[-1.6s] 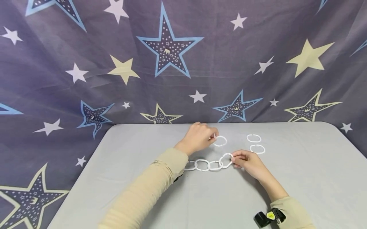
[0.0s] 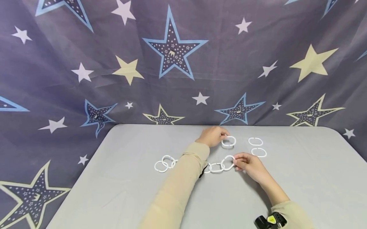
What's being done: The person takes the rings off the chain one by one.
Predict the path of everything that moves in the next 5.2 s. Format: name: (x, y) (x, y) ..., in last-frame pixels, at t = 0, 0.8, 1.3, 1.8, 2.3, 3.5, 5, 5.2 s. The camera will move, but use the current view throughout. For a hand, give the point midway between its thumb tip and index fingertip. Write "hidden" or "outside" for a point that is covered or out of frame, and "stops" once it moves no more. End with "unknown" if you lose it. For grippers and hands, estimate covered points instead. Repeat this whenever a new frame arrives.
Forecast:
white plastic C-ring: (229, 141) (237, 141) stops
left hand: (225, 136) (231, 137) (232, 137) (227, 133) (227, 136) (217, 157) (215, 171) (214, 169)

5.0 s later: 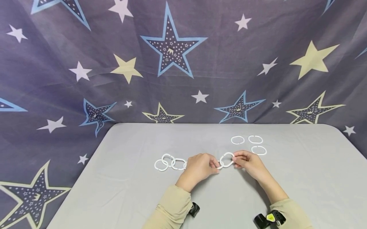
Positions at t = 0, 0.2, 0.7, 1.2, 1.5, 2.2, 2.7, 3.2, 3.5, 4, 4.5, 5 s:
white plastic ring chain: (178, 164) (178, 164) (177, 164) (175, 163) (172, 162) stops
white plastic C-ring: (227, 160) (227, 160) (226, 160) (225, 160) (223, 159) (221, 162) (221, 164) (222, 164) (225, 163) (237, 155) (242, 152) (241, 148)
white plastic C-ring: (218, 165) (219, 165) (217, 163) (216, 161) (214, 160) stops
left hand: (215, 169) (214, 168) (212, 163) (210, 160) (209, 159) (206, 157) stops
right hand: (228, 156) (229, 156) (228, 156) (226, 155) (224, 153) (221, 156) (220, 157) (222, 158) (224, 156) (231, 146) (236, 143) (234, 142)

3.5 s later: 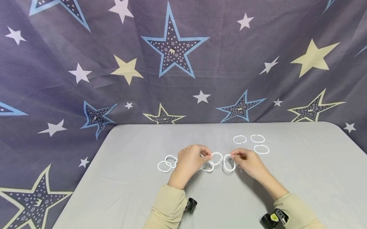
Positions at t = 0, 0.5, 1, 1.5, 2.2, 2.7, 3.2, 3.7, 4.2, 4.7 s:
white plastic C-ring: (229, 163) (241, 154) (246, 151) (245, 147) stops
right hand: (227, 155) (234, 146) (238, 143) (237, 142) (235, 143) (235, 143) (235, 143) (235, 142) (225, 145) (214, 154)

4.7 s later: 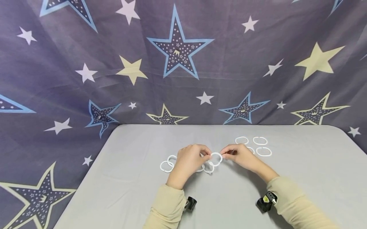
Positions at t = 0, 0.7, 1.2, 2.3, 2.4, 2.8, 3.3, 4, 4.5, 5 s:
white plastic ring chain: (173, 162) (197, 168) (198, 167) (195, 167) (195, 167) (198, 169) (197, 168) (198, 166) stops
white plastic C-ring: (216, 159) (215, 158) (215, 158) (208, 155) (208, 156) (209, 160) (205, 162) (198, 166) (198, 169) (197, 168)
left hand: (208, 155) (207, 155) (208, 154) (201, 154) (201, 154) (201, 158) (197, 161) (190, 165) (188, 168) (187, 168)
right hand: (217, 155) (208, 158) (206, 160) (201, 159) (201, 160) (201, 160) (201, 161) (200, 160) stops

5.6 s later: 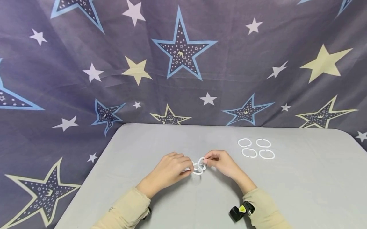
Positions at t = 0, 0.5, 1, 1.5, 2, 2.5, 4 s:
white plastic ring chain: (198, 165) (196, 166) (197, 166) (195, 165) (194, 164) (199, 167) (186, 165)
white plastic C-ring: (197, 170) (196, 171) (196, 171) (197, 173) (198, 176) (192, 168) (197, 140)
left hand: (188, 170) (188, 171) (189, 174) (190, 177) (192, 180) (187, 173) (194, 145)

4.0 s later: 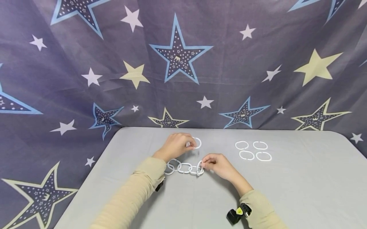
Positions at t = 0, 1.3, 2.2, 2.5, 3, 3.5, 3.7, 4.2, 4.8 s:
white plastic ring chain: (184, 168) (194, 170) (196, 171) (194, 171) (196, 171) (194, 171) (188, 168) (184, 168) (189, 171)
white plastic C-ring: (195, 143) (212, 141) (219, 144) stops
left hand: (192, 147) (208, 146) (213, 145) (213, 146) (216, 148) (214, 149) (209, 148) (199, 150) (193, 165)

